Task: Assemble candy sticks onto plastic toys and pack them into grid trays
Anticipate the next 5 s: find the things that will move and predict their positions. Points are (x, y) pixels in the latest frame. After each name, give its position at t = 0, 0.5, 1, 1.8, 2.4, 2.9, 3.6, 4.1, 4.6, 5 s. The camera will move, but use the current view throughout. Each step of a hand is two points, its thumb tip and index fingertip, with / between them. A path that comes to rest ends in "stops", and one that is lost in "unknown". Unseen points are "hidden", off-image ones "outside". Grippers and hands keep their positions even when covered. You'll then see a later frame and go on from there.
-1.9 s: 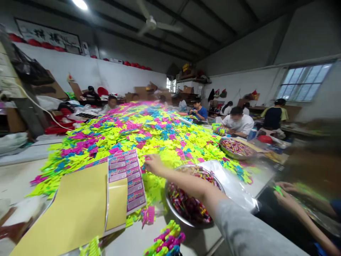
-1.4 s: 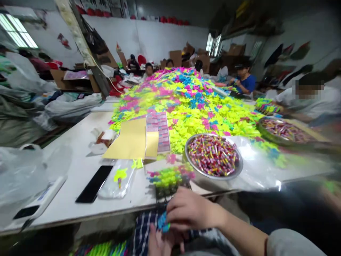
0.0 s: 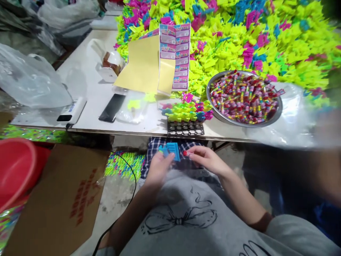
blue plastic toy: (170, 151) (179, 148) (185, 146) (165, 148) (166, 150) (162, 145) (174, 129) (176, 131) (164, 128) (159, 124)
red-capped candy stick: (187, 154) (190, 146) (183, 149) (172, 160) (177, 158) (172, 157) (183, 141) hidden hidden hidden
left hand: (175, 154)/(173, 154) (176, 156)/(175, 153) (179, 164)/(176, 149) (166, 145)/(170, 144) (172, 146)/(174, 145) (165, 145)/(169, 146) (169, 144)/(169, 134) (173, 150)/(177, 140) (175, 152)/(179, 142) (175, 152)/(180, 144)
right hand: (189, 157)/(186, 156) (192, 148)/(187, 145) (181, 154)/(182, 148) (173, 163)/(168, 160) (177, 161)/(177, 168) (172, 160)/(172, 158) (182, 146)/(183, 142) (187, 140)/(187, 139) (176, 134)/(176, 139) (174, 134)/(175, 137)

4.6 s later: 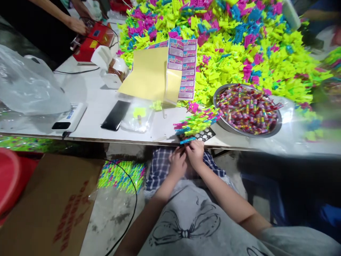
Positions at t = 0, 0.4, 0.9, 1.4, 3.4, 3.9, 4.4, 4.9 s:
blue plastic toy: (188, 140) (188, 138) (186, 137) (179, 116) stops
pink plastic toy: hidden hidden hidden hidden (182, 102) (184, 140) (190, 133) (184, 136)
red-capped candy stick: hidden hidden hidden hidden hidden (216, 137) (207, 135) (203, 137)
black grid tray holding toys: (197, 135) (197, 135) (197, 135) (188, 130) (205, 115) stops
left hand: (183, 161)/(187, 151) (183, 161)/(188, 153) (183, 160)/(186, 151) (170, 151)/(176, 141) (185, 115)/(184, 104) (194, 139)/(190, 137) (198, 137)/(194, 136) (192, 133)/(181, 120)
right hand: (187, 143)/(186, 148) (184, 143)/(184, 146) (184, 142)/(183, 144) (191, 139)/(185, 136) (197, 119)/(183, 107) (213, 144)/(210, 138) (213, 134)/(204, 138) (207, 139)/(199, 137)

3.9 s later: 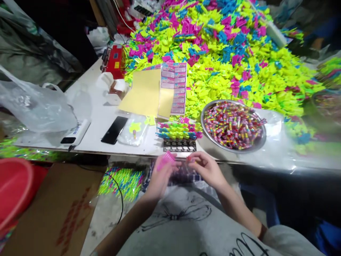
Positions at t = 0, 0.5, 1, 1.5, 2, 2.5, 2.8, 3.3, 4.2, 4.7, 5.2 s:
pink plastic toy: (166, 161) (170, 155) (163, 160) (162, 157) (166, 157) (168, 161) (168, 160) (166, 158) (196, 149) (197, 142) (196, 142)
red-capped candy stick: (192, 160) (185, 157) (179, 160) (173, 163) (175, 163) (185, 171) (184, 170) (182, 168) hidden hidden hidden
left hand: (173, 161)/(172, 157) (176, 159)/(174, 157) (168, 158)/(164, 144) (167, 151)/(172, 150) (171, 152)/(174, 152) (178, 157)/(180, 157) (180, 157)/(182, 158) (174, 153)/(177, 155) (169, 162)/(167, 149) (161, 160)/(165, 151) (161, 160)/(164, 152)
right hand: (188, 167)/(187, 160) (188, 157)/(184, 159) (181, 163)/(176, 160) (175, 163)/(169, 167) (176, 166)/(172, 171) (177, 173)/(174, 173) (179, 171)/(174, 171) (174, 168)/(169, 165) (194, 154)/(191, 151) (197, 147)/(193, 144) (196, 148)/(193, 144)

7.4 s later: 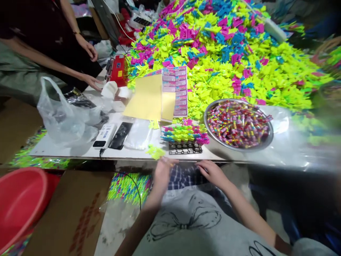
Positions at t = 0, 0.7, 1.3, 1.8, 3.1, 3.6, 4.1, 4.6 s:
yellow toy with candy stick: (156, 151) (188, 144) (186, 144) (188, 141) (186, 139) stops
yellow toy with candy stick: (154, 125) (154, 125) (154, 125) (154, 125) (154, 125) (154, 124) (170, 160) (192, 151)
left hand: (168, 160)/(171, 159) (195, 148)/(193, 149) (193, 148)/(192, 147) (194, 148)/(193, 148) (170, 150)/(174, 148) (153, 124)/(149, 120) (167, 160)/(165, 154) (169, 151)/(171, 148)
right hand: (199, 168)/(194, 166) (203, 174)/(198, 174) (201, 148)/(200, 144) (201, 147)/(198, 145) (200, 148)/(199, 145) (195, 147)/(197, 143) (184, 163)/(189, 153) (197, 162)/(192, 163)

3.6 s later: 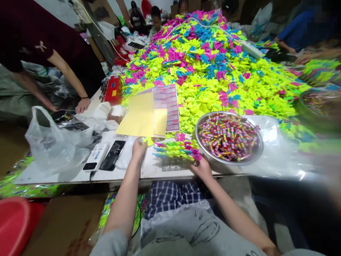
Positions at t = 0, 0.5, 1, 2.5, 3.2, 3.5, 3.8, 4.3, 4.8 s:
yellow toy with candy stick: (148, 141) (162, 182) (186, 169) (194, 160) (194, 163) (190, 161) (190, 160) hidden hidden
black grid tray holding toys: (178, 163) (178, 162) (178, 162) (181, 168) stops
left hand: (147, 142)/(142, 137) (157, 185)/(156, 178) (162, 171)/(165, 166) (170, 186)/(177, 182) (171, 185)/(177, 182) (170, 185)/(176, 181) (170, 185)/(177, 181) (168, 174)/(165, 171) (170, 172)/(168, 173)
right hand: (190, 163)/(191, 158) (177, 185)/(181, 174) (191, 182)/(186, 182) (189, 166)/(188, 166) (191, 167)/(189, 169) (191, 167)/(189, 170) (191, 167)/(188, 170) (191, 170)/(189, 167) (190, 167)/(188, 169)

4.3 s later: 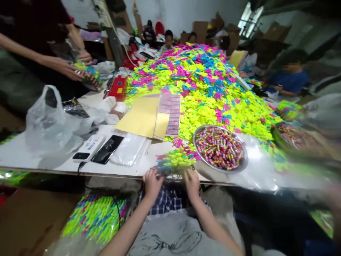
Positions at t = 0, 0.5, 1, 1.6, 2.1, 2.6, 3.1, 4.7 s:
pink toy with candy stick: (178, 143) (178, 143) (178, 143) (178, 143) (178, 143) (178, 143) (179, 133) hidden
left hand: (163, 174)/(160, 171) (165, 173)/(163, 174) (164, 173)/(163, 173) (158, 167)/(157, 165) (156, 168)/(155, 167) (157, 178)/(155, 177) (161, 192)/(160, 188) (163, 191)/(169, 183)
right hand: (186, 173)/(184, 170) (185, 170)/(182, 173) (185, 170)/(182, 174) (210, 154)/(202, 150) (200, 150)/(198, 147) (181, 132)/(181, 132) (181, 137)/(184, 136) (178, 173)/(176, 172)

